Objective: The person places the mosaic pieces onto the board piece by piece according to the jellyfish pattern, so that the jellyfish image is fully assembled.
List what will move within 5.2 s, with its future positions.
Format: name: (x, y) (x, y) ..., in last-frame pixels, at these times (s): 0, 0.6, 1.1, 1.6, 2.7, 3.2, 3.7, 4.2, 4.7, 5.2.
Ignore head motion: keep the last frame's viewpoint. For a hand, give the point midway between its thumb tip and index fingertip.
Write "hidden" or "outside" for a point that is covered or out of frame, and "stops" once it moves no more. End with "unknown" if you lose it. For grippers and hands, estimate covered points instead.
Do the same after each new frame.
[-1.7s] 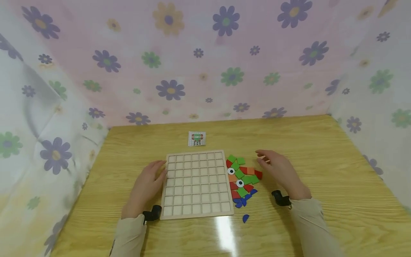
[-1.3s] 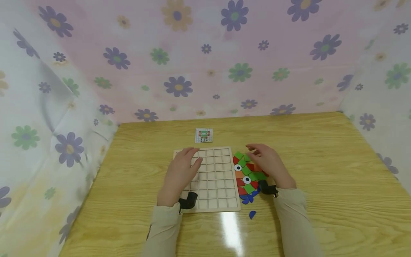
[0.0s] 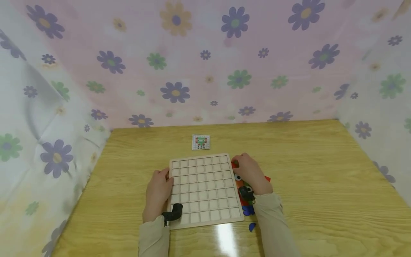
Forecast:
red quarter-circle piece: (234, 165) (243, 158) (227, 163) (206, 163) (191, 171) stops
left hand: (174, 176) (180, 173) stops
right hand: (237, 166) (243, 160) (230, 158) (210, 162) (195, 169) (194, 167) (209, 164) (232, 158) (244, 156) (248, 157)

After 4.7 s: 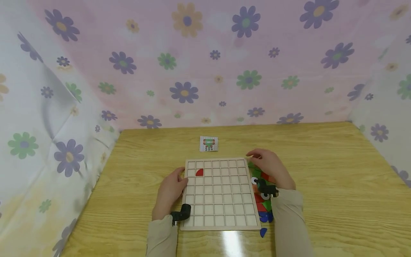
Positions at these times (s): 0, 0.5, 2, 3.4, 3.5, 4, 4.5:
green square piece: (251, 165) (251, 164) (252, 159) (223, 163) (220, 164) (209, 169) (207, 171)
right hand: (253, 158) (257, 159) (253, 160) (226, 162) (223, 163) (212, 167) (211, 170)

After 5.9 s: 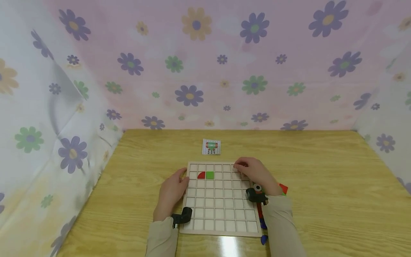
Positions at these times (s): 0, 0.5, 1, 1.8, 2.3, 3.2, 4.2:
green square piece: (258, 172) (258, 171) (258, 170) (256, 172) (253, 171) (250, 162) (225, 171)
right hand: (237, 167) (255, 167) (259, 172) (258, 172) (256, 171) (251, 161) (228, 168)

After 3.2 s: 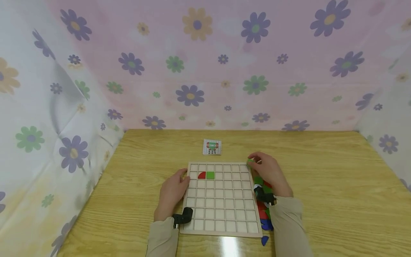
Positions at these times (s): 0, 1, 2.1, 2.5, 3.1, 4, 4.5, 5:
green square piece: (250, 162) (226, 171) (218, 174) stops
right hand: (252, 162) (228, 169) (221, 173) (222, 173) (222, 171) (244, 166) (259, 172) (264, 177)

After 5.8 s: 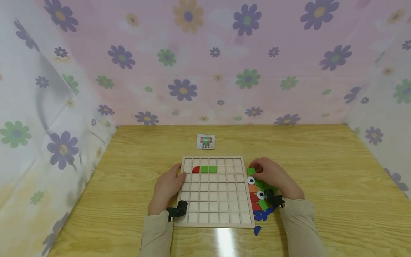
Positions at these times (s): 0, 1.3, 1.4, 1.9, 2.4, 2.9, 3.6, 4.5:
green square piece: (251, 171) (243, 164) (240, 164) (232, 165) (225, 167) stops
right hand: (256, 172) (244, 166) (242, 165) (235, 163) (228, 164) (225, 167) (227, 165) (247, 167)

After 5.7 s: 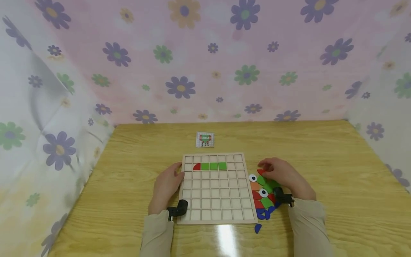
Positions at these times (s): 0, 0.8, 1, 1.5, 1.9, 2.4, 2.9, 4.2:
red quarter-circle piece: (261, 172) (258, 170) (257, 169) (253, 163) (246, 165) (242, 163) (235, 160) (230, 166)
right hand: (264, 171) (261, 172) (258, 170) (254, 166) (248, 164) (242, 165) (237, 161) (232, 162)

